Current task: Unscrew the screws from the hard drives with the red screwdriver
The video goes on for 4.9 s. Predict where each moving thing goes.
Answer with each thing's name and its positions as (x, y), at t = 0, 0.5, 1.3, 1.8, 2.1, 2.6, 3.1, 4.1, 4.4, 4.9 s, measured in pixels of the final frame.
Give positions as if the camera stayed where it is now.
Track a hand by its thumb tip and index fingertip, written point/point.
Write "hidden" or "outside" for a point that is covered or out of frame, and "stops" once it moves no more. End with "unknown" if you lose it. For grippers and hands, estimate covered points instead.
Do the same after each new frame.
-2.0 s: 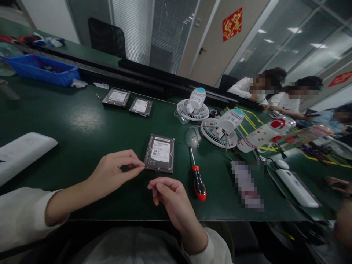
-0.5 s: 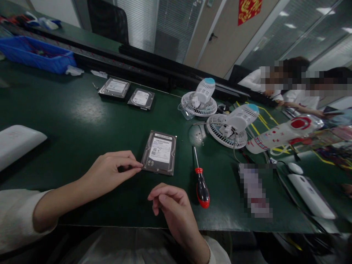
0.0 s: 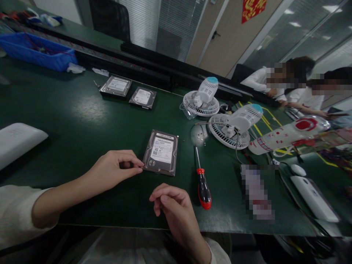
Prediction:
left hand: (142, 169)/(143, 169) (143, 169)/(142, 169) (143, 168)/(144, 165) (143, 167)/(146, 161) (144, 168)/(146, 162) (143, 168)/(144, 162) (144, 169)/(142, 167) stops
right hand: (159, 195)/(154, 197) (159, 195)/(154, 197) (149, 181)/(143, 166) (148, 181)/(142, 167) (149, 181)/(141, 167) (150, 182)/(141, 167) (149, 180)/(140, 167) (150, 182)/(139, 166) stops

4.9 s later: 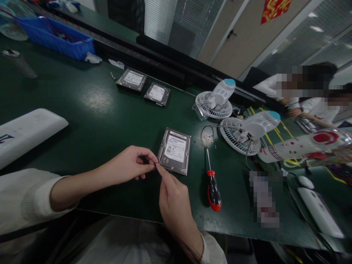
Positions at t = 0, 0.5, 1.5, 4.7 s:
red and black screwdriver: (212, 184) (212, 184) (212, 184) (181, 133)
right hand: (164, 179)/(155, 163) (164, 179)/(155, 164) (200, 185)/(219, 178) (182, 123)/(189, 93)

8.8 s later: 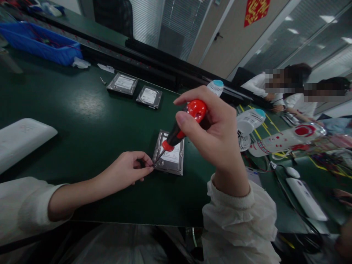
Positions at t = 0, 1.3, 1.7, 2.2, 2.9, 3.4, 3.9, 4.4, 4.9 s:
red and black screwdriver: (175, 136) (175, 138) (220, 134) (223, 192) (206, 192) (205, 192) (205, 191) (204, 191) (192, 194)
left hand: (156, 169)/(150, 169) (155, 170)/(149, 169) (155, 169)/(150, 169) (158, 144)/(156, 144) (193, 139)/(193, 140) (196, 138)/(198, 140) (207, 142)/(206, 142) (210, 140)/(207, 143) (219, 152)/(208, 154)
right hand: (176, 113)/(176, 111) (176, 109)/(186, 124) (246, 107)/(236, 117) (218, 197)/(232, 196) (201, 199)/(204, 187) (200, 200)/(202, 188) (201, 200)/(202, 187) (197, 199)/(201, 185) (219, 194)/(220, 187)

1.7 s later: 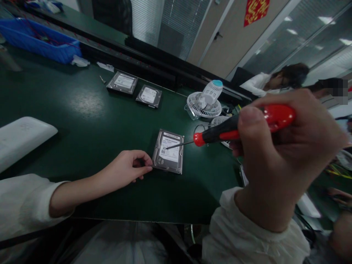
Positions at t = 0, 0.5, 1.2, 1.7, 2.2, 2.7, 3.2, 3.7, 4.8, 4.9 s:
red and black screwdriver: (219, 133) (221, 189) (205, 190) (204, 190) (204, 189) (203, 189) (191, 192) stops
left hand: (155, 168)/(150, 168) (158, 143)/(156, 143) (193, 138)/(192, 139) (195, 137)/(197, 139) (206, 141)/(205, 141) (209, 139)/(206, 142) (217, 151)/(207, 153) (179, 188)/(165, 193) (149, 166)/(149, 169) (150, 166)/(149, 170)
right hand: (243, 107)/(234, 116) (217, 195)/(229, 193) (200, 197)/(202, 185) (199, 198)/(201, 186) (200, 198)/(201, 185) (196, 197)/(200, 184) (218, 192)/(218, 185) (175, 189)/(173, 191) (155, 165)/(154, 168) (155, 163)/(154, 167)

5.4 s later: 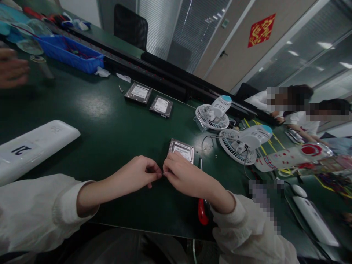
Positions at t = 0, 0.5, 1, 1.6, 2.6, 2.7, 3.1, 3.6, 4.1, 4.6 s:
red and black screwdriver: (202, 204) (202, 204) (202, 204) (203, 194) (263, 159) (260, 157) (247, 148) (246, 144) (211, 151) (204, 150)
right hand: (166, 171)/(166, 177) (165, 172)/(165, 175) (173, 167)/(173, 172) (199, 206)/(204, 201) (279, 160)/(277, 149) unknown

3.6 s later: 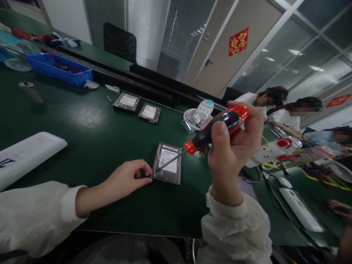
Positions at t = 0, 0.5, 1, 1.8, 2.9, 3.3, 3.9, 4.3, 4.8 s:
red and black screwdriver: (203, 138) (177, 146) (173, 147) (170, 146) (175, 147) stops
right hand: (215, 123)/(226, 108) (176, 139)/(186, 118) (169, 141)/(179, 121) (169, 131)/(164, 122) (166, 136)/(166, 124) (169, 139)/(166, 126) (169, 137)/(167, 123) (172, 142)/(168, 126) (171, 146)/(167, 129)

